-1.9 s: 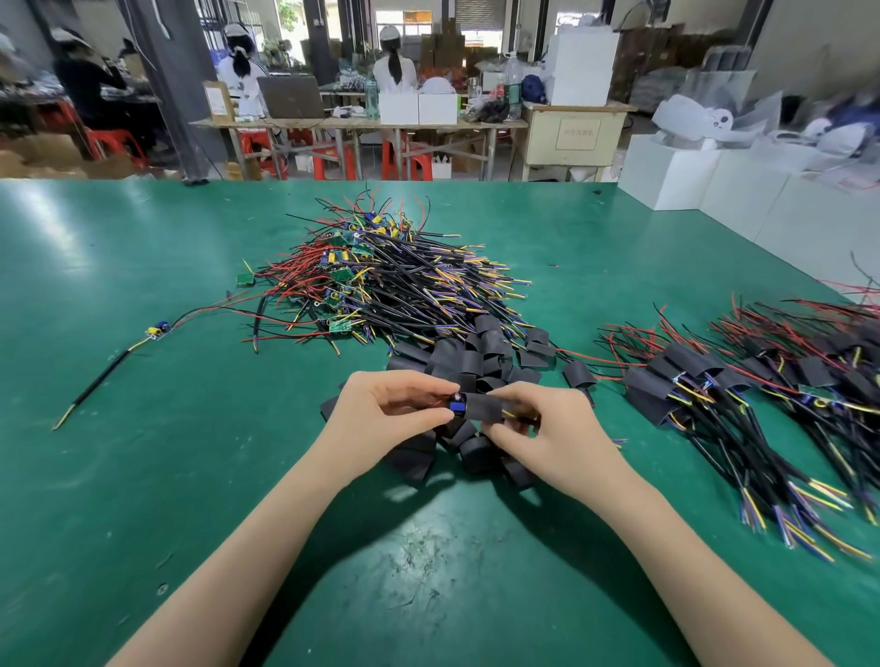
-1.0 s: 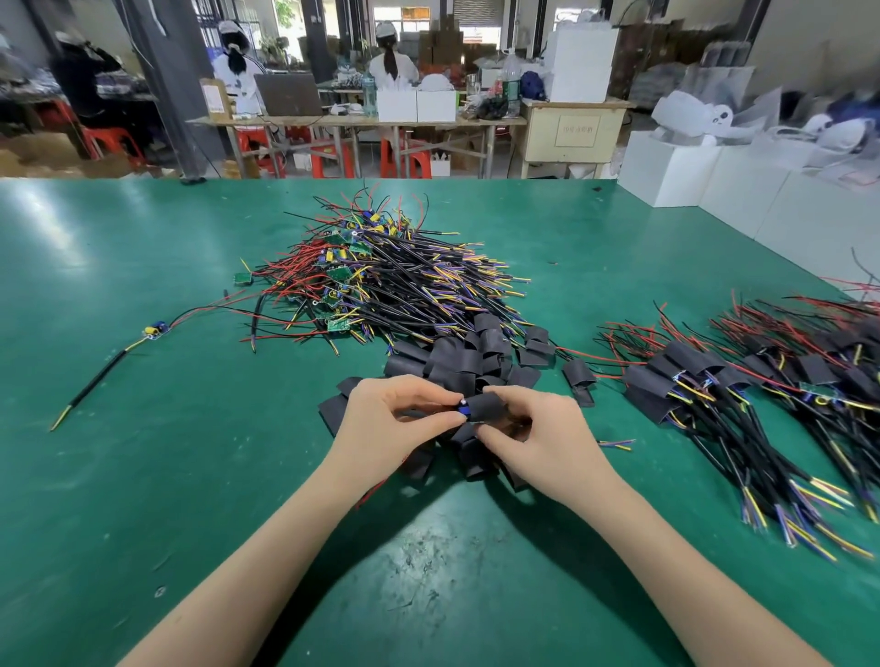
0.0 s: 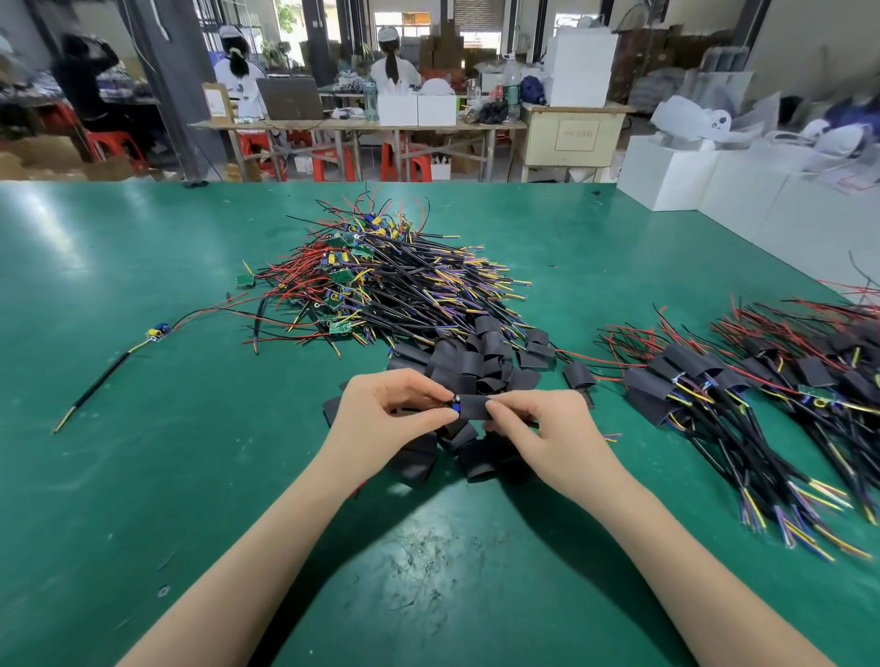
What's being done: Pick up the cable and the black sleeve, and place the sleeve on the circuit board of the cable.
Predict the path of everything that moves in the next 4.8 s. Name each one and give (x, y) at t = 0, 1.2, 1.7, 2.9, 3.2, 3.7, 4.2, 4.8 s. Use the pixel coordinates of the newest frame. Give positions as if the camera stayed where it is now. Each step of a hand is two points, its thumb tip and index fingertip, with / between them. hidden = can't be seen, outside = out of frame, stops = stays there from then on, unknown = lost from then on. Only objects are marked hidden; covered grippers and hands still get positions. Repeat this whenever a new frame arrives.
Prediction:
black cable with circuit board: (458, 406) (661, 379) (673, 419) stops
black sleeve: (474, 407) (652, 378) hidden (647, 409) stops
black cable with circuit board: hidden hidden (361, 318) (346, 277) (377, 396) (398, 410) (437, 429) (438, 431)
black sleeve: (523, 472) (523, 472) (523, 472) (521, 451) (530, 395) (517, 407) (500, 424) (500, 421)
left hand: (452, 417)/(451, 402) (423, 391)/(433, 370) (368, 327)/(376, 301) (376, 273)/(400, 271) (406, 397)/(423, 397) (428, 410)/(439, 410) (466, 440)/(476, 375) (431, 442)/(431, 431)
right hand: (489, 404)/(482, 417) (629, 379)/(643, 373) (553, 392)/(560, 388) (520, 461)/(519, 442) (530, 412)/(526, 397) (524, 425)/(514, 400) (502, 439)/(498, 418) (498, 439)/(495, 413)

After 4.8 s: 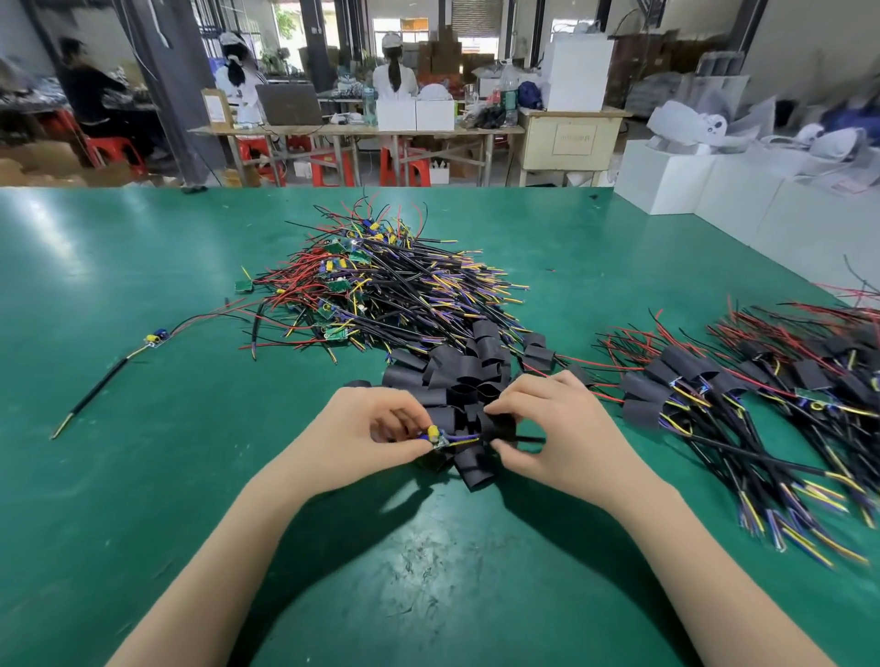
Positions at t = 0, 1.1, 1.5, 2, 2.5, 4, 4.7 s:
black cable with circuit board: (435, 436) (459, 428) (460, 427) (460, 432) (462, 435) (670, 399) (670, 399)
black sleeve: (496, 425) (484, 429) (483, 430) (481, 430) (479, 436) (645, 385) (645, 385)
left hand: (428, 447)/(428, 435) (452, 435)/(458, 416) (454, 436)/(460, 416) (454, 440)/(456, 411) (456, 445)/(459, 422) (326, 338)/(343, 306) (327, 331)/(324, 310)
right hand: (494, 443)/(491, 417) (481, 447)/(476, 415) (483, 454)/(474, 418) (474, 456)/(474, 416) (472, 454)/(471, 420) (505, 435)/(484, 414) (480, 441)/(475, 423)

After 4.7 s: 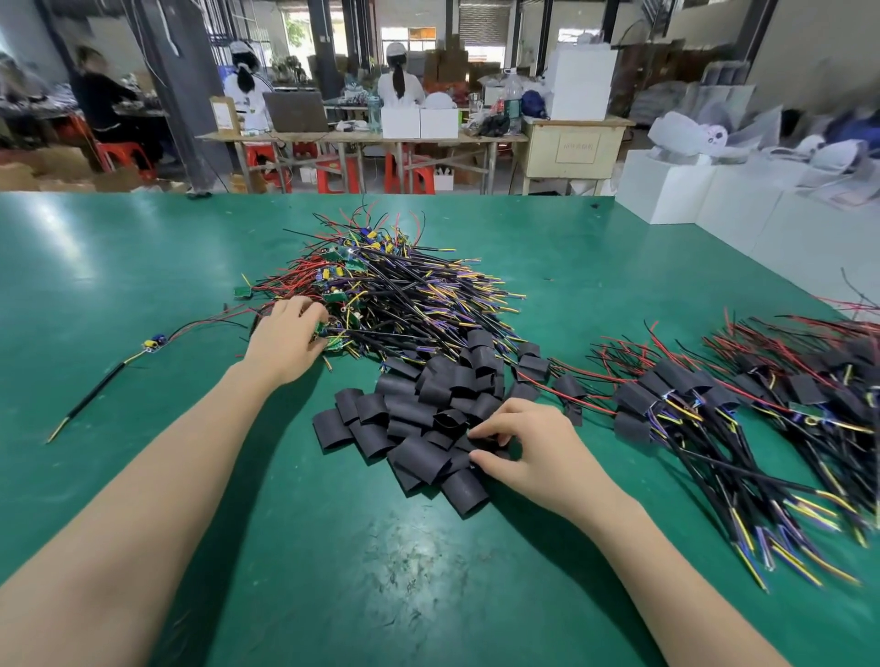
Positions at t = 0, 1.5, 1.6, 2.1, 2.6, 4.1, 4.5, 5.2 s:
black cable with circuit board: (325, 331) (320, 378) (317, 380) (331, 396) (351, 419) (419, 420) stops
black sleeve: (481, 441) (528, 374) (528, 375) (515, 388) (472, 437) (454, 440) (457, 424) (454, 429)
left hand: (322, 339)/(320, 317) (358, 379)/(358, 396) (355, 383)/(355, 400) (367, 406)/(366, 420) (394, 436)/(385, 450) (426, 422)/(420, 415) (427, 420)/(428, 414) (432, 441)/(431, 419)
right hand: (470, 452)/(465, 433) (530, 392)/(529, 356) (529, 393)/(528, 359) (518, 403)/(515, 365) (480, 451)/(467, 417) (457, 455)/(448, 422) (463, 434)/(453, 407) (459, 443)/(450, 409)

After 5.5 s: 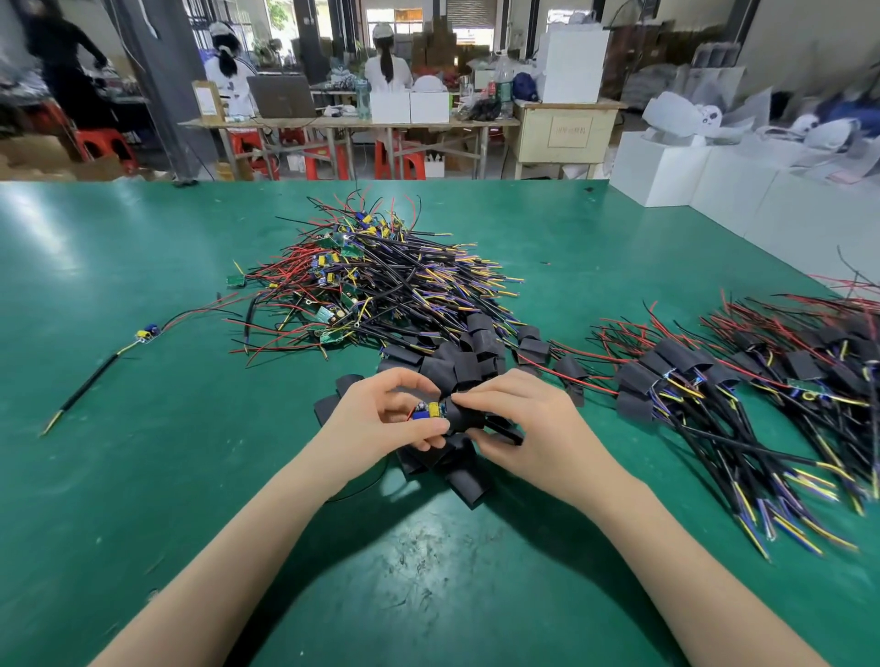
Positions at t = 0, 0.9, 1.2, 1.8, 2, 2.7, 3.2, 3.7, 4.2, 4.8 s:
black cable with circuit board: (428, 411) (437, 423) (444, 407) (460, 425) (455, 432) (444, 412) (453, 421) (647, 341) hidden hidden
black sleeve: (462, 414) (468, 424) (472, 412) (489, 420) (484, 428) (464, 406) (461, 420) (639, 336) hidden hidden
left hand: (443, 424)/(436, 399) (452, 440)/(438, 415) (434, 423)/(445, 402) (436, 426)/(456, 408) (442, 430)/(442, 438) (427, 409)/(424, 418) (433, 416)/(429, 424) (368, 374)/(373, 357) (365, 377)/(377, 364) (356, 329)/(350, 304)
right hand: (474, 430)/(459, 399) (472, 446)/(462, 415) (474, 434)/(467, 402) (486, 434)/(478, 408) (477, 446)/(475, 416) (467, 439)/(483, 405) (450, 443)/(478, 430) (631, 345)/(651, 339) (581, 362)/(580, 358) (504, 461)/(502, 428)

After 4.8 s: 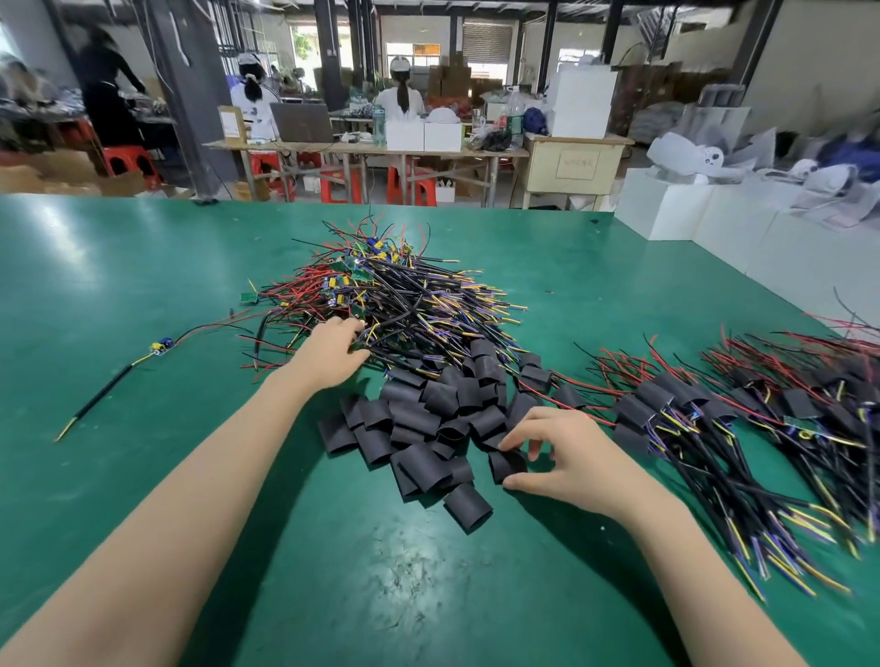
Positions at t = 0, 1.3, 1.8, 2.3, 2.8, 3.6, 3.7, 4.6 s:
black cable with circuit board: (355, 338) (360, 410) (392, 429) (438, 431) (445, 440) (454, 435) stops
black sleeve: (507, 465) (523, 412) (496, 440) (496, 431) (486, 434) (482, 432) stops
left hand: (362, 349)/(358, 326) (399, 410)/(404, 421) (429, 434)/(427, 441) (432, 422)/(450, 417) (445, 444)/(448, 428) (448, 437)/(453, 423) (448, 435)/(450, 426) (443, 441)/(438, 421)
right hand: (501, 486)/(500, 453) (522, 430)/(517, 405) (499, 459)/(496, 436) (503, 442)/(497, 418) (485, 455)/(486, 428) (483, 452)/(479, 424) stops

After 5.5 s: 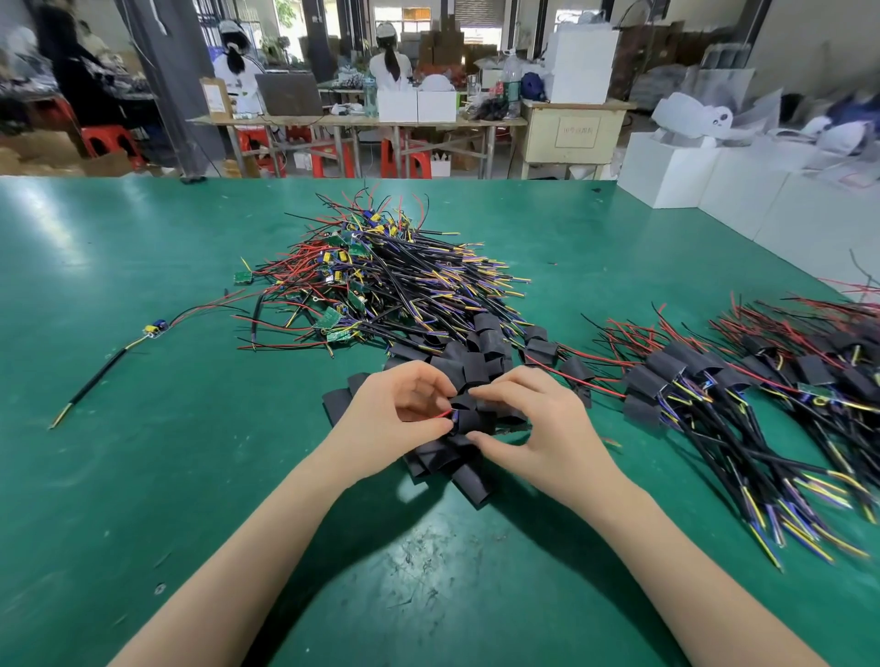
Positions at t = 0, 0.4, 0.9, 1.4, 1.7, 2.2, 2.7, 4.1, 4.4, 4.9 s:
black cable with circuit board: (458, 415) (457, 408) (463, 407) (470, 407) (467, 410) (684, 356) (686, 382) hidden hidden hidden
black sleeve: (473, 415) (470, 406) (474, 407) (479, 407) (477, 410) (678, 350) (663, 368) hidden hidden hidden
black cable with circuit board: hidden hidden hidden hidden hidden hidden hidden (328, 250) (327, 296) (359, 389)
black sleeve: hidden hidden hidden hidden hidden (507, 408) (507, 408) (496, 433) (511, 398) (520, 383)
left hand: (452, 423)/(454, 396) (443, 417)/(448, 394) (451, 415)/(450, 395) (460, 420)/(456, 396) (456, 419)/(458, 398) (416, 373)/(420, 354) (402, 373)/(414, 359) (326, 258)/(329, 250) (362, 299)/(376, 290) (392, 397)/(406, 393)
right hand: (471, 435)/(471, 394) (482, 418)/(475, 393) (475, 421)/(475, 391) (491, 431)/(482, 377) (489, 437)/(479, 387) (671, 366)/(703, 348) (498, 415)/(498, 373) (489, 444)/(484, 420) (506, 416)/(503, 388) (516, 401)/(511, 372)

